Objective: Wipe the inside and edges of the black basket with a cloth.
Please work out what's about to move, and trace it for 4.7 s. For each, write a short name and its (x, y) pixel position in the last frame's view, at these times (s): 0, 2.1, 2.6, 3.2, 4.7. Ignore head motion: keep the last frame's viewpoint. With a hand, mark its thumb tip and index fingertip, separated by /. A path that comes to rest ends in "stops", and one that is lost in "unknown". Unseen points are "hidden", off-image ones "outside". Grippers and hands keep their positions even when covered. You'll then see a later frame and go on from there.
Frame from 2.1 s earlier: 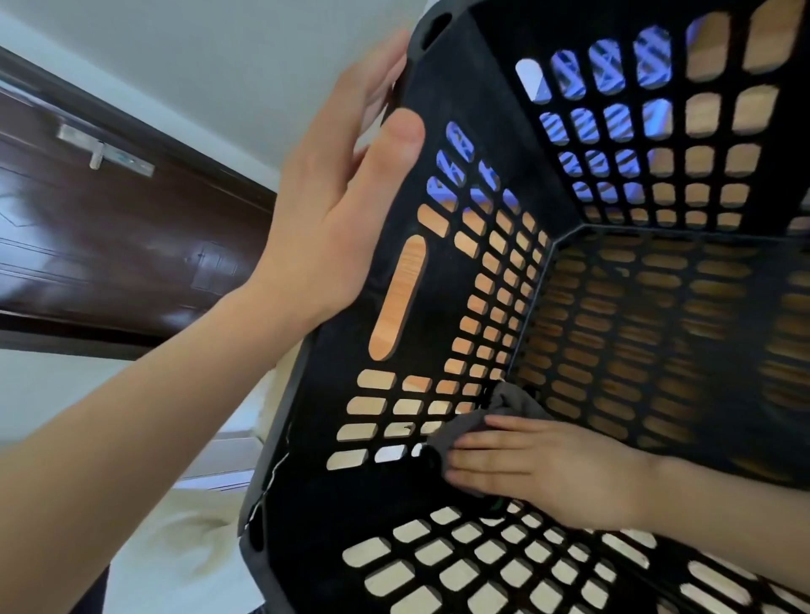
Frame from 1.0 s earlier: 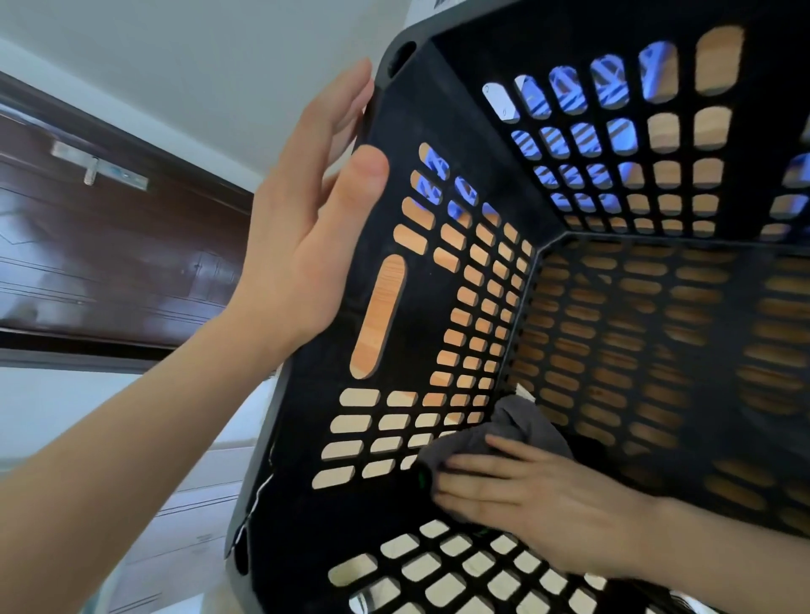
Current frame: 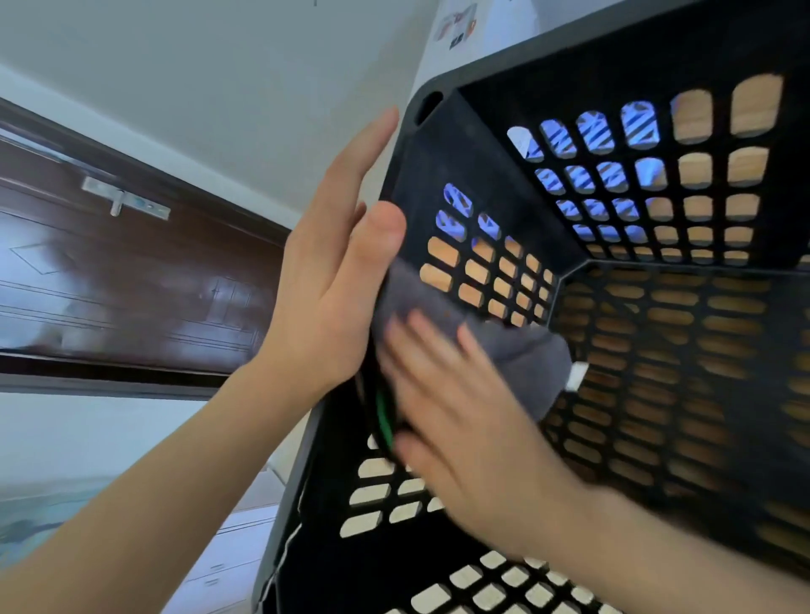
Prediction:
gray and green cleaning cloth: (462, 348) (501, 423) (525, 390) (558, 287) (571, 282)
left hand: (381, 194)/(386, 123) (393, 191)/(389, 128) (410, 198)/(403, 134) (408, 197)/(411, 123) (407, 193)/(411, 118)
right hand: (386, 426)/(370, 338) (439, 514)/(428, 427) (458, 470)/(455, 392) (507, 302)/(539, 245) (518, 283)/(548, 237)

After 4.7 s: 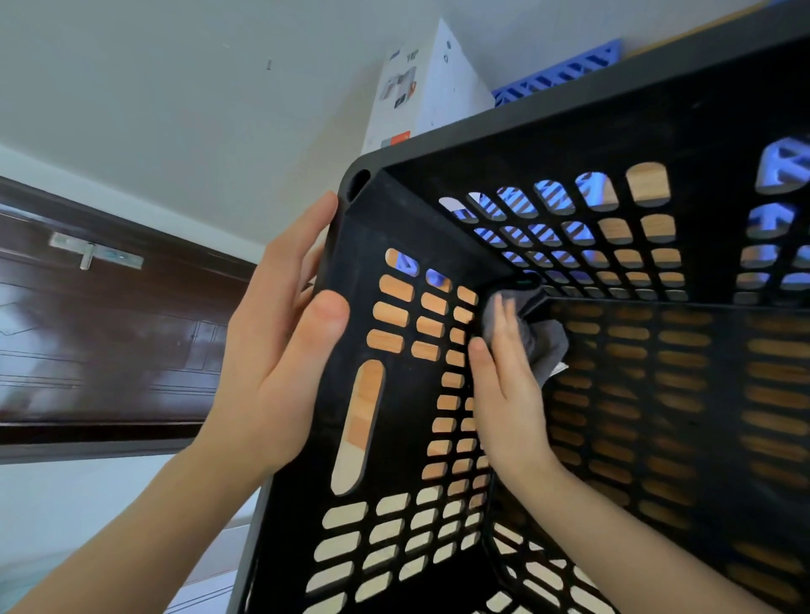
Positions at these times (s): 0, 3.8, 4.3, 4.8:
gray and green cleaning cloth: (525, 332) (381, 499) (429, 549) (466, 512)
left hand: (331, 284)/(337, 202) (325, 273)/(333, 202) (327, 276)/(329, 198) outside/(299, 466)
right hand: (473, 336)/(499, 288) (382, 554)/(337, 526) outside/(364, 570) (497, 579)/(445, 540)

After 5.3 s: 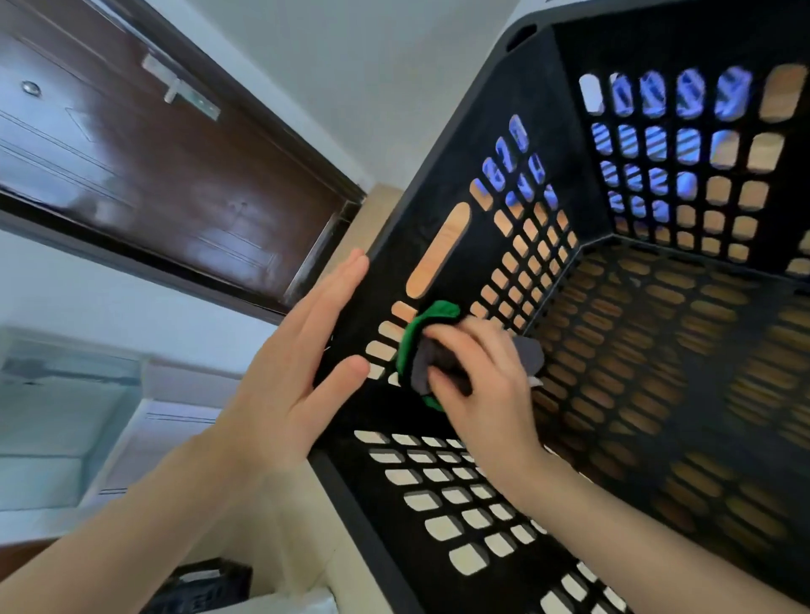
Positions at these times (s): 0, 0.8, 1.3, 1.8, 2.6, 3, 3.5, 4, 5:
gray and green cleaning cloth: (449, 357) (411, 372) (481, 384) (504, 382) (571, 368) (525, 394) (467, 244) (424, 348) (401, 379)
right hand: (432, 369)/(431, 324) (399, 375)/(382, 357) (448, 411)/(428, 395) (479, 437)/(455, 416) (564, 349)/(567, 326) (520, 407)/(523, 366) (439, 253)/(469, 242) (429, 372)/(416, 346) (407, 394)/(398, 378)

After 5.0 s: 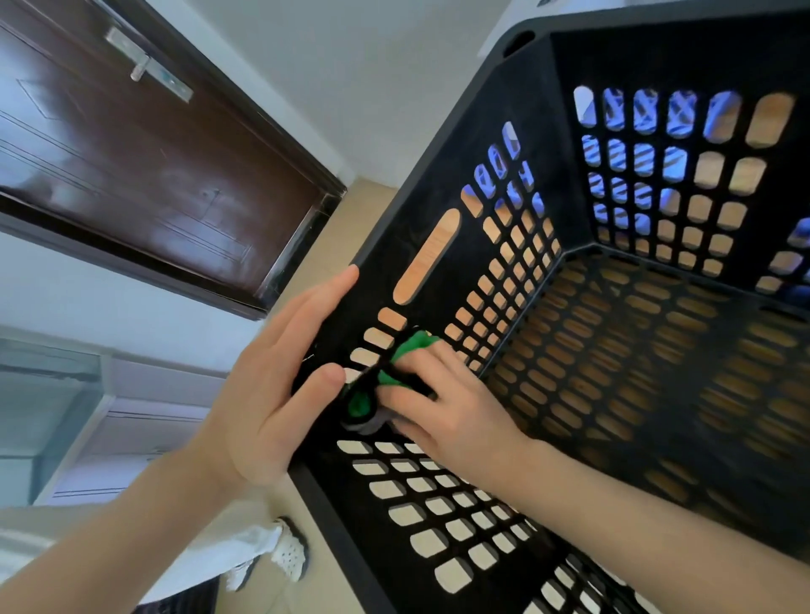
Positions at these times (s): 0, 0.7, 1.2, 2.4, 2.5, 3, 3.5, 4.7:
gray and green cleaning cloth: (386, 386) (506, 441) (601, 398) (798, 202) outside outside (733, 36) outside
left hand: (342, 354)/(358, 270) (343, 352)/(351, 268) (341, 357)/(345, 268) (460, 187)/(429, 46) (493, 130)/outside (531, 84)/outside (545, 101)/outside (605, 148)/outside
right hand: (392, 402)/(383, 385) (497, 440)/(486, 426) (570, 342)/(576, 349) outside outside (621, 101)/(589, 40) outside outside

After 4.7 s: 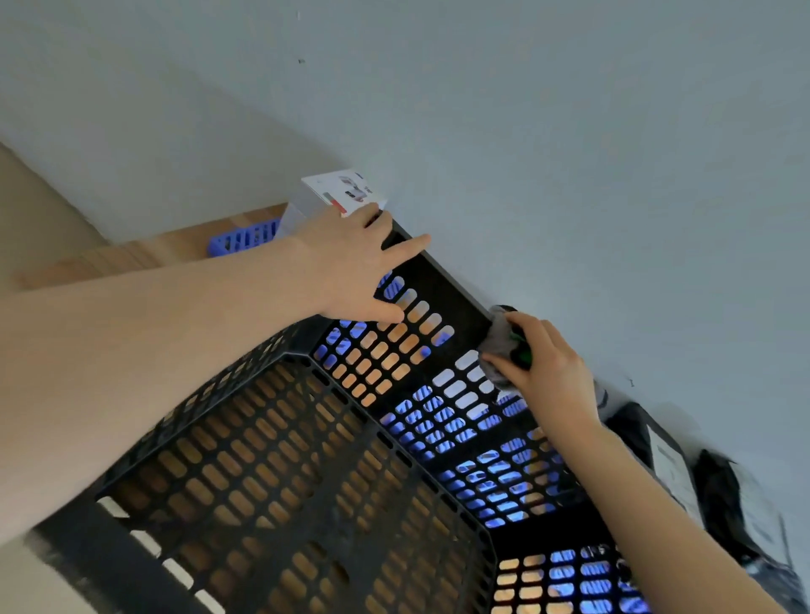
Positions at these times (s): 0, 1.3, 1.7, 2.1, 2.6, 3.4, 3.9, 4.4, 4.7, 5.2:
gray and green cleaning cloth: (509, 344) (533, 368) (589, 420) (626, 454) (552, 388) (440, 289) (536, 381) (620, 458) (444, 291) (462, 305)
left hand: (410, 306)/(436, 220) (406, 318)/(443, 244) (407, 320)/(451, 248) (417, 311)/(448, 236) unknown
right hand: (486, 354)/(506, 319) (514, 374)/(529, 336) (574, 436)/(587, 387) (611, 473)/(615, 421) unknown

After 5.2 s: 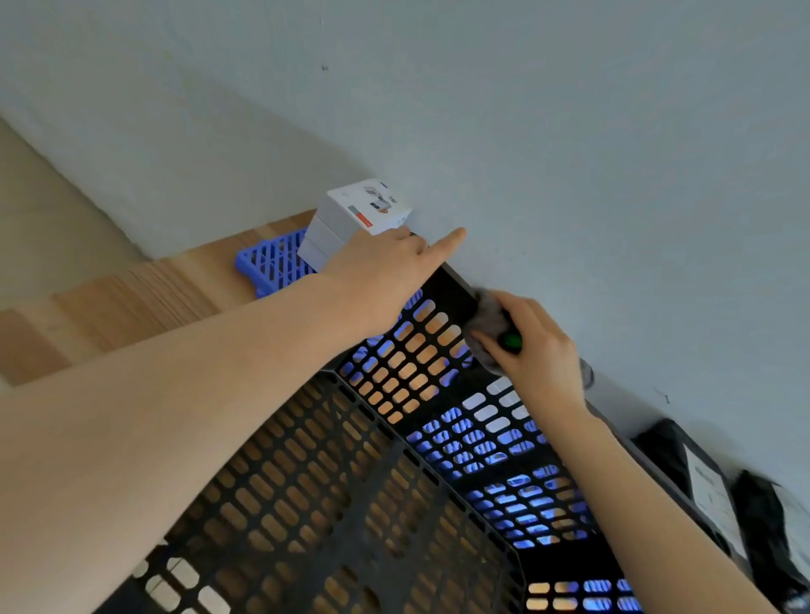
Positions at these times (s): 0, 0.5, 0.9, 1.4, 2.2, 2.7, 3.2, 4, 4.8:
gray and green cleaning cloth: (496, 332) (614, 410) (500, 327) (475, 327) (313, 523) (303, 518) (386, 499) (249, 546) (435, 347)
right hand: (482, 333)/(491, 296) (601, 405)/(616, 385) (438, 327)/(437, 291) (421, 348)/(400, 310) (314, 528)/(315, 466) (314, 573)/(313, 477) (395, 489)/(405, 464) (284, 533)/(285, 459) (459, 348)/(454, 322)

